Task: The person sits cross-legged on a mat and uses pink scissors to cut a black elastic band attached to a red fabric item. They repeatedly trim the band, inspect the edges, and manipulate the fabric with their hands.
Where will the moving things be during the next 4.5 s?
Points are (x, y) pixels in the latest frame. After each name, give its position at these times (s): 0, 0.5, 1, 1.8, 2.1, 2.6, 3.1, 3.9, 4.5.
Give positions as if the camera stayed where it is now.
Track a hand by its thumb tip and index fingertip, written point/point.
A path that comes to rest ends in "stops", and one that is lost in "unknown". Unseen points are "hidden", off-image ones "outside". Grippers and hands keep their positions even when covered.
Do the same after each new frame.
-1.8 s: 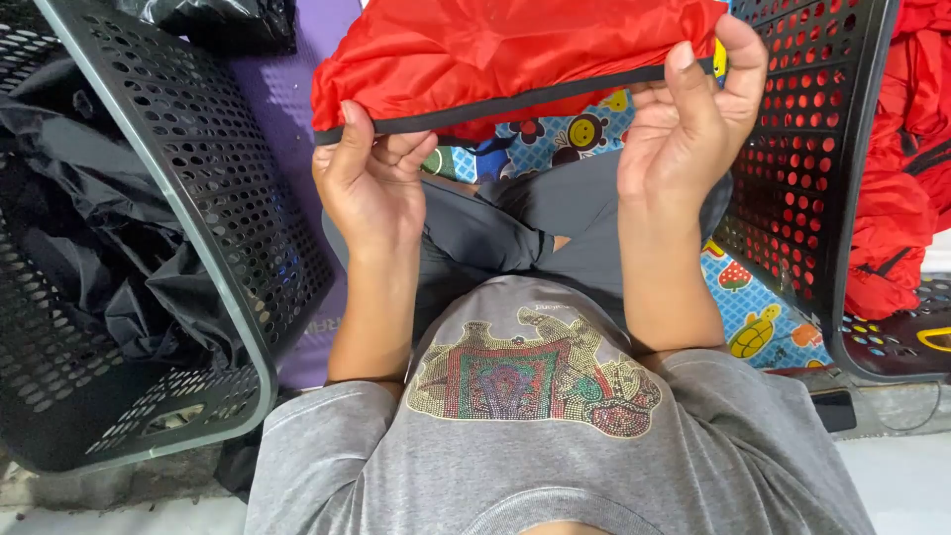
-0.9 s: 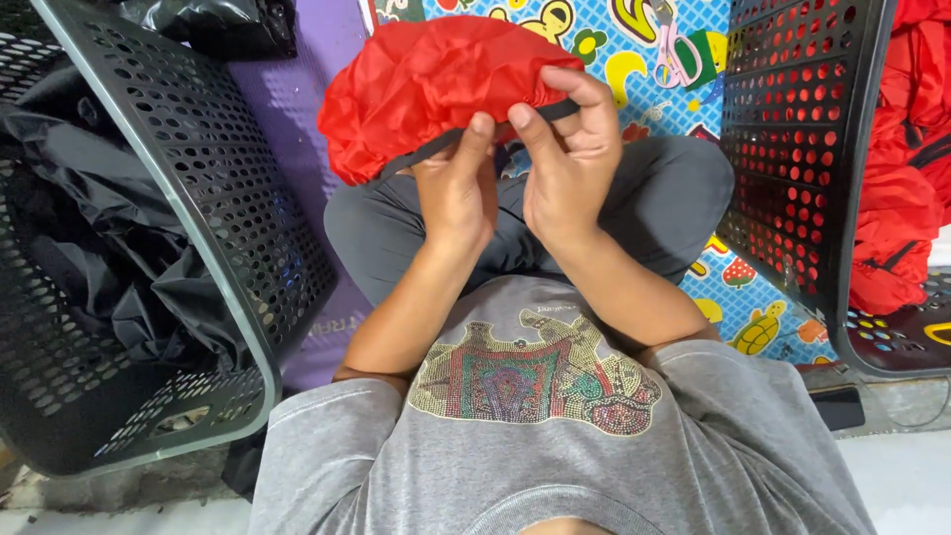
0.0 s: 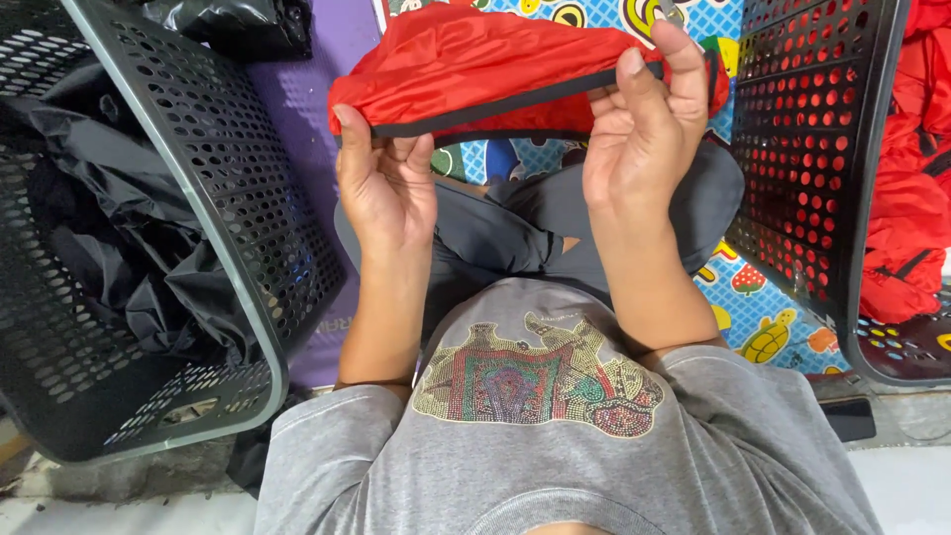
red fabric item with black elastic band: (513, 71) (503, 77) (495, 79) (483, 162) (487, 167) (496, 160) (493, 158) (480, 102) (491, 107)
left hand: (333, 120)/(375, 98) (351, 131)/(380, 103) (493, 126)/(495, 107) (385, 114)/(398, 119) (380, 124)/(391, 126) (408, 137)/(386, 141) (359, 139)/(350, 133) (282, 133)/(280, 185) (261, 140)/(267, 181)
right hand: (633, 67)/(660, 29) (560, 116)/(589, 78) (538, 138)/(540, 98) (541, 139)/(543, 137) (573, 129)/(580, 126) (582, 125)/(586, 115) (604, 138)/(587, 115) (641, 104)/(644, 136) (688, 98)/(686, 134)

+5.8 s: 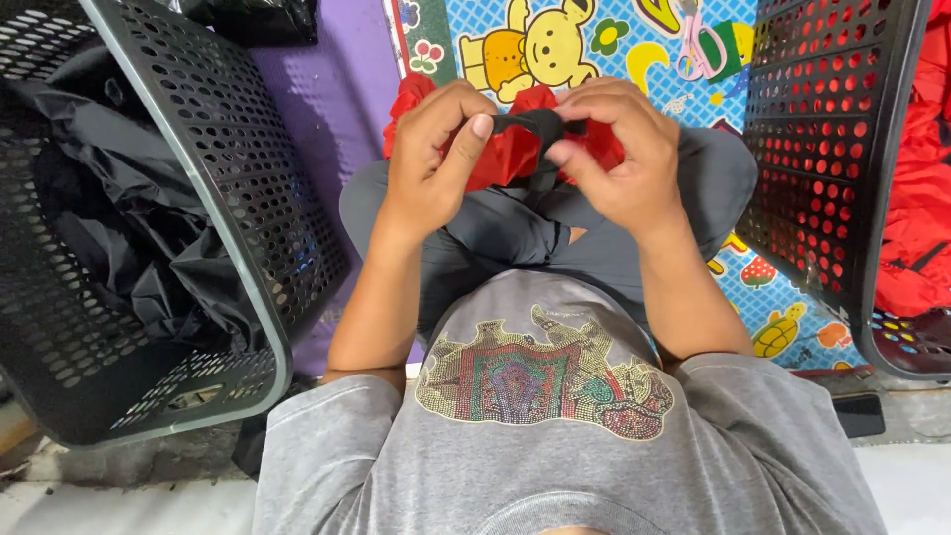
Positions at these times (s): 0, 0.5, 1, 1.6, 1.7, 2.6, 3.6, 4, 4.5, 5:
red fabric item with black elastic band: (508, 137) (508, 153) (520, 128) (494, 118) (493, 123) (469, 109) (468, 109) (475, 108) (472, 102) (491, 120)
left hand: (488, 122)/(491, 132) (466, 142)/(474, 126) (471, 128)/(468, 101) (475, 132)/(467, 134) (477, 134)/(468, 130) (484, 137)/(476, 121) (505, 143)/(462, 105) (507, 138)/(462, 97) (515, 153)/(488, 80) (509, 149)/(474, 88)
right hand: (546, 148)/(566, 117) (566, 143)/(551, 126) (552, 138)/(554, 119) (554, 124)/(533, 123) (550, 133)/(529, 129) (538, 134)/(542, 131) (603, 135)/(595, 131) (520, 163)/(523, 148) (502, 149)/(514, 121) (531, 125)/(533, 118)

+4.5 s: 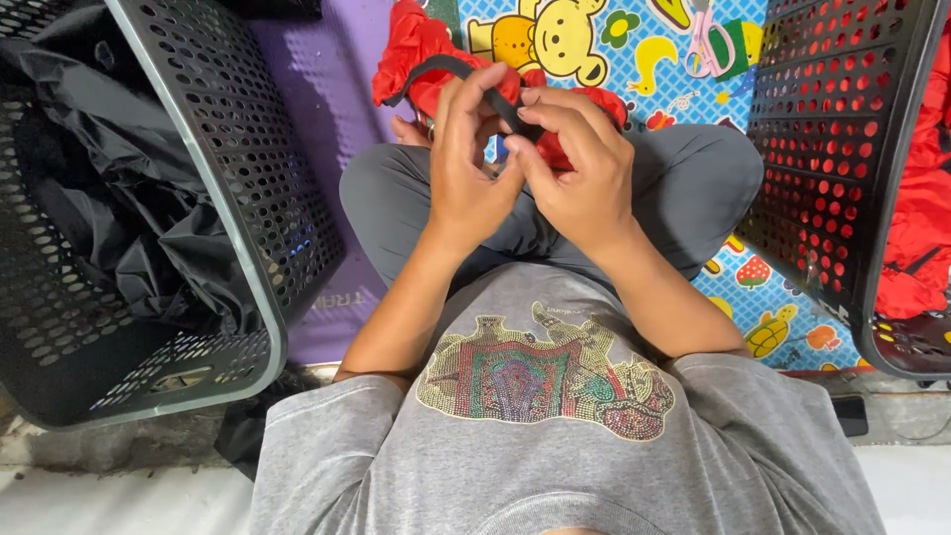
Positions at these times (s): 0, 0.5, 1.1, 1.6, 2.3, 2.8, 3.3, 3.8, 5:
red fabric item with black elastic band: (483, 92) (502, 112) (503, 139) (500, 146) stops
left hand: (524, 147)/(501, 69) (518, 142)/(486, 77) (498, 132)/(461, 63) (495, 138)/(475, 72) (510, 148)/(515, 135) (511, 145)/(516, 136) (514, 152)/(520, 127) (514, 147)/(519, 137) (505, 140)/(510, 134)
right hand: (512, 142)/(527, 114) (544, 118)/(546, 112) (524, 134)/(522, 102) (552, 104)/(548, 104) (526, 130)/(532, 131) (547, 125)/(546, 100) (530, 122)/(540, 124) (535, 137)/(553, 93) (577, 86)/(576, 93)

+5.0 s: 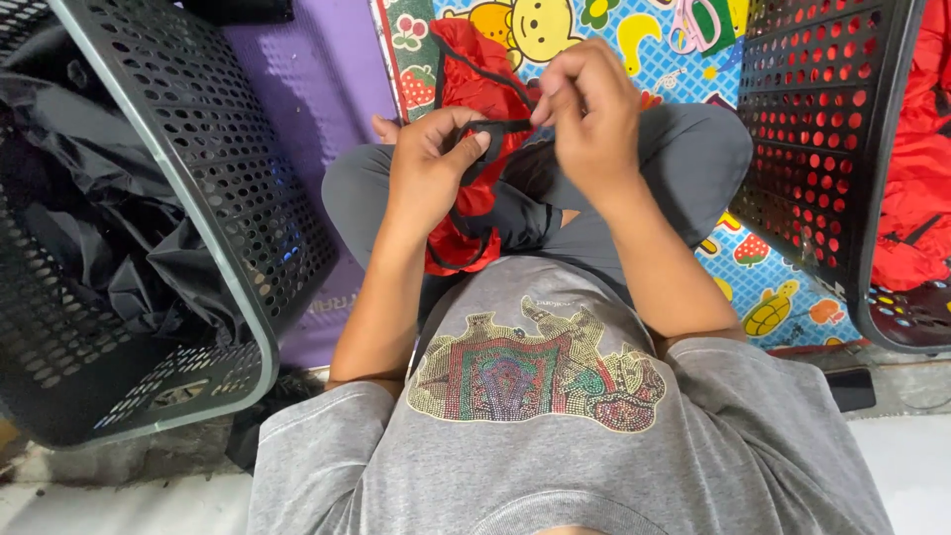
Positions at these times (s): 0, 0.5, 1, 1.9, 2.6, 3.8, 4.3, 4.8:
red fabric item with black elastic band: (478, 146) (477, 144) (469, 141) (439, 146) (436, 161) (445, 191) (440, 185) (450, 172)
pink-handled scissors: (689, 19) outside outside (579, 131) (576, 133) (582, 126) (660, 68) (559, 79)
left hand: (481, 135)/(486, 129) (459, 119)/(463, 110) (439, 116)/(441, 101) (429, 113)/(411, 98) (435, 123)/(424, 110) (453, 145)/(444, 134) (442, 143)/(442, 119) (455, 135)/(458, 110)
right hand: (550, 75)/(549, 83) (694, 26)/(715, 16) (674, 31)/(696, 10) (615, 193)/(625, 146) (641, 195)/(640, 147) (649, 159)/(648, 132) (631, 172)/(664, 111) (522, 156)/(551, 117)

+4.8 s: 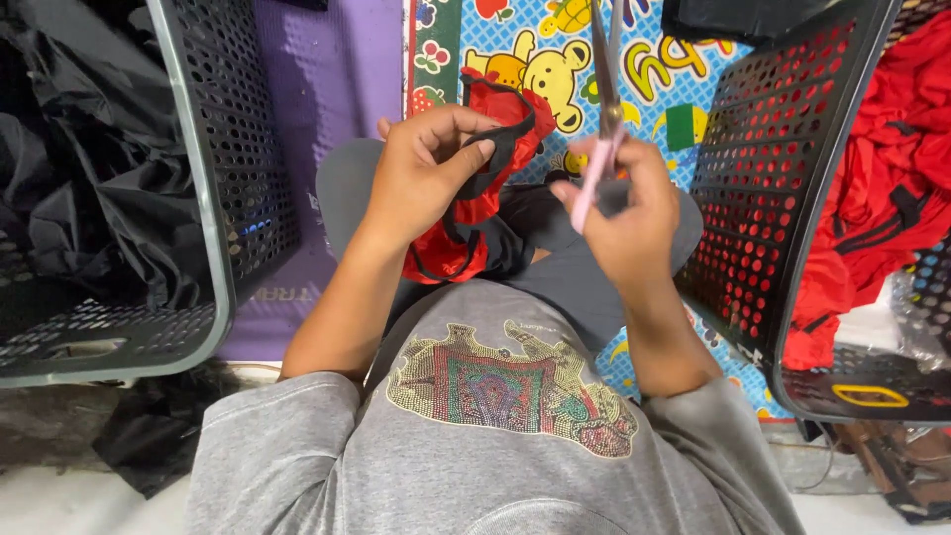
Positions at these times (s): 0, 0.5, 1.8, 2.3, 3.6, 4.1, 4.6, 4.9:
red fabric item with black elastic band: (478, 181) (495, 198) (497, 171) (490, 176) (479, 175) stops
pink-handled scissors: (609, 122) (610, 94) (580, 210) (584, 200) (588, 196) (594, 189) (597, 187) (641, 171)
left hand: (492, 149)/(501, 128) (515, 165)/(510, 159) (494, 145)/(490, 130) (493, 149)/(492, 133) (490, 151)/(492, 137) (486, 149)/(493, 144) stops
right hand: (548, 182)/(584, 154) (537, 140)/(572, 115) (585, 278)/(606, 244) (590, 253)/(617, 241) (599, 263)/(615, 229) (630, 234)/(631, 210) (641, 218)/(637, 201) (610, 234)/(641, 214)

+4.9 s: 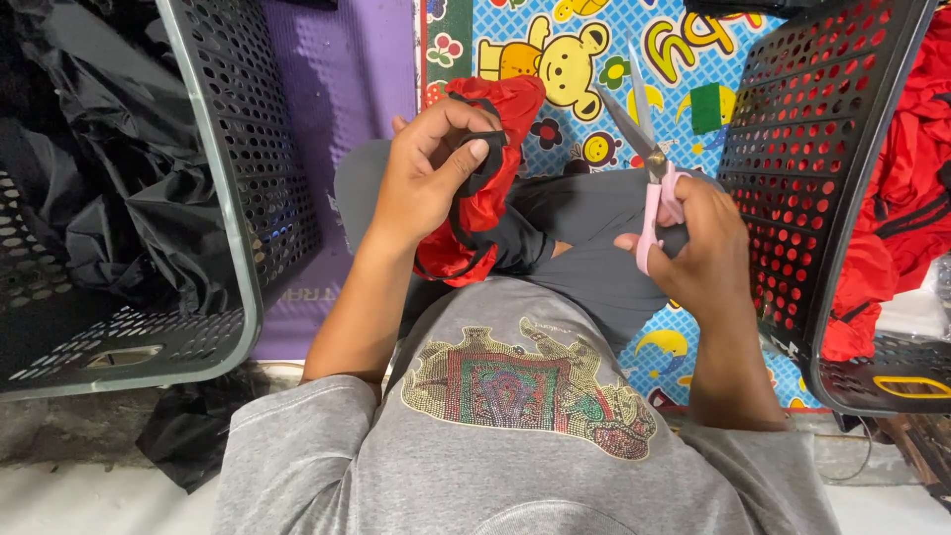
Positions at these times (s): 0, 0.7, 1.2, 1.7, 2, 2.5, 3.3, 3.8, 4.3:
red fabric item with black elastic band: (478, 178) (515, 197) (520, 196) (517, 190) (513, 189) (514, 191) (514, 191) (510, 179) (513, 198)
pink-handled scissors: (655, 162) (623, 124) (662, 104) (620, 165) (595, 212) (588, 213) (620, 201) (649, 154) (616, 104)
left hand: (484, 143)/(492, 138) (524, 172)/(526, 165) (514, 161)/(523, 161) (504, 161)/(508, 146) (499, 163)/(503, 139) (499, 165)/(505, 145) (501, 167)/(504, 146) (519, 187)/(517, 148) (512, 177)/(518, 155)
right hand: (624, 229)/(656, 207) (551, 173)/(588, 143) (575, 155)/(613, 133) (585, 234)/(622, 186) (594, 271)/(618, 246) (598, 266)/(622, 255) (601, 266)/(625, 232) (584, 222)/(619, 184) (553, 180)/(578, 144)

